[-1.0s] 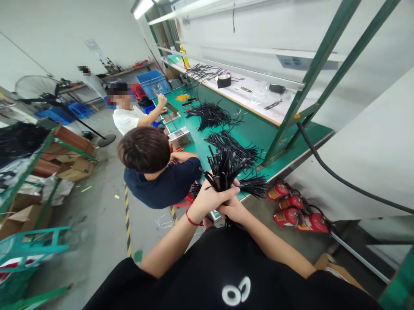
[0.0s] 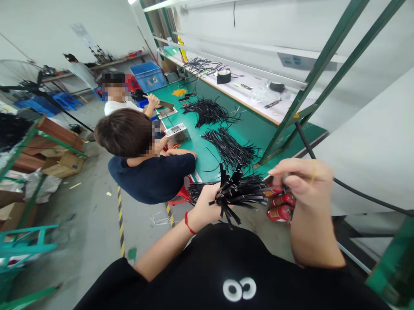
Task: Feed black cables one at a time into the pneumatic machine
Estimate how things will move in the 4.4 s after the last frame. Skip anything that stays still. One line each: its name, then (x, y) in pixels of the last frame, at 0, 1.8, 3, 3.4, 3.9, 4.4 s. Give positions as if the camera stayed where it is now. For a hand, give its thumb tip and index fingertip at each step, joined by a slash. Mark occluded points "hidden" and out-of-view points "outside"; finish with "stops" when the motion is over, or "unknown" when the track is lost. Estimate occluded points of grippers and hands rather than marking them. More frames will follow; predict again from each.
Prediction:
bundle of black cables: (228, 193) (234, 189) (232, 182) (232, 186) (236, 191) (234, 192)
yellow rubber band: (313, 176) hidden (251, 184) (263, 184) (255, 186) (248, 187)
right hand: (273, 178)/(264, 174) (233, 208)/(223, 180) (236, 185)/(234, 185) (243, 184)/(242, 188) (241, 191)/(247, 196) (240, 189)/(247, 198)

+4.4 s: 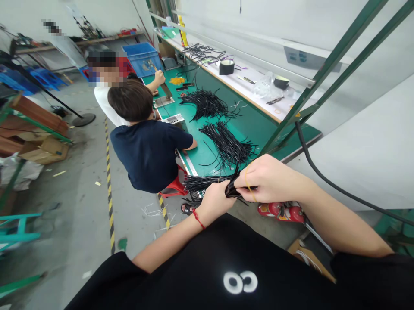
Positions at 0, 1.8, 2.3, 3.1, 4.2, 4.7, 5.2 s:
bundle of black cables: (232, 188) (234, 183) (234, 173) (226, 183) (234, 188) (238, 205) (233, 195)
yellow rubber band: (248, 183) hidden hidden hidden (222, 175) (233, 193) (219, 176)
left hand: (234, 193)/(234, 195) (234, 199)/(234, 186) (227, 176)/(231, 174) (210, 162)/(200, 167) (230, 194)/(225, 155) (246, 210)/(248, 188) (236, 174)/(239, 174)
right hand: (240, 185)/(246, 195) (218, 176)/(226, 189) (222, 167)/(226, 171) (214, 180)/(220, 182) (217, 193)/(219, 183) (212, 195)/(211, 189) (211, 185)/(210, 182)

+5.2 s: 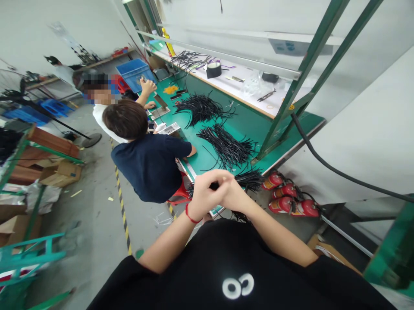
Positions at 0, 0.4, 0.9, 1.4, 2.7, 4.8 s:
bundle of black cables: (232, 202) (214, 187) (210, 185) (196, 186) (193, 183) (170, 169)
yellow rubber band: (216, 184) (211, 176) (213, 187) hidden hidden (179, 169)
left hand: (230, 181)/(233, 182) (199, 159)/(185, 121) (209, 188)/(218, 190) (179, 147)/(190, 139) (189, 164)/(193, 174) (134, 165)/(131, 164)
right hand: (211, 192)/(209, 189) (204, 199)/(214, 200) (203, 210)/(204, 197) (196, 217)/(203, 213) (196, 210)/(207, 211) (217, 175)/(219, 176)

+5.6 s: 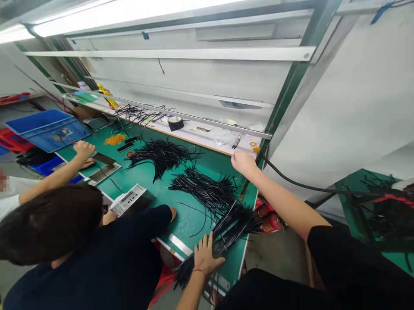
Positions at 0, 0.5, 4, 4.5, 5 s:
bundle of black cables: (215, 241) (216, 245) (219, 229) stops
bundle of black cables: (204, 189) (204, 189) (207, 198) (206, 196) (206, 194)
left hand: (221, 259)/(210, 232) (225, 261)/(218, 236) (181, 181)/(181, 182) unknown
right hand: (232, 159)/(235, 158) (238, 156)/(240, 153) (236, 243)/(232, 242) (235, 245)/(230, 245) (236, 248)/(232, 248)

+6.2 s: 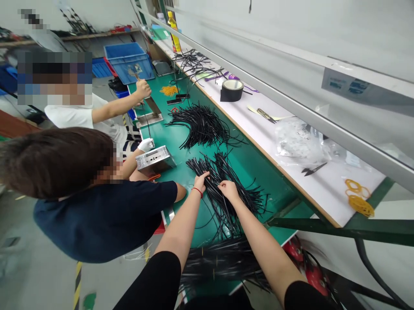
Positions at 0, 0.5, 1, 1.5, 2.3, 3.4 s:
right hand: (217, 186)/(219, 184) (214, 185)/(215, 185) (206, 181)/(207, 181) (206, 182)/(207, 182) (209, 185)/(210, 183) (218, 171)/(218, 165)

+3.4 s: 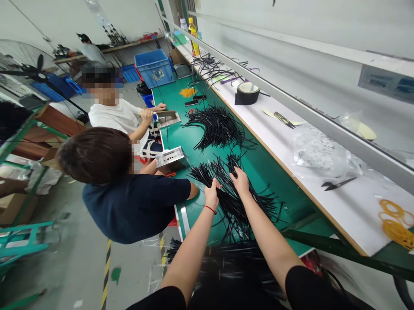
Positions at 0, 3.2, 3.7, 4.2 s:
bundle of black cables: (226, 195) (194, 270) (206, 258) (156, 247)
left hand: (214, 176)/(216, 178) (203, 279)/(197, 281) (219, 263)/(212, 269) (175, 240)/(171, 244)

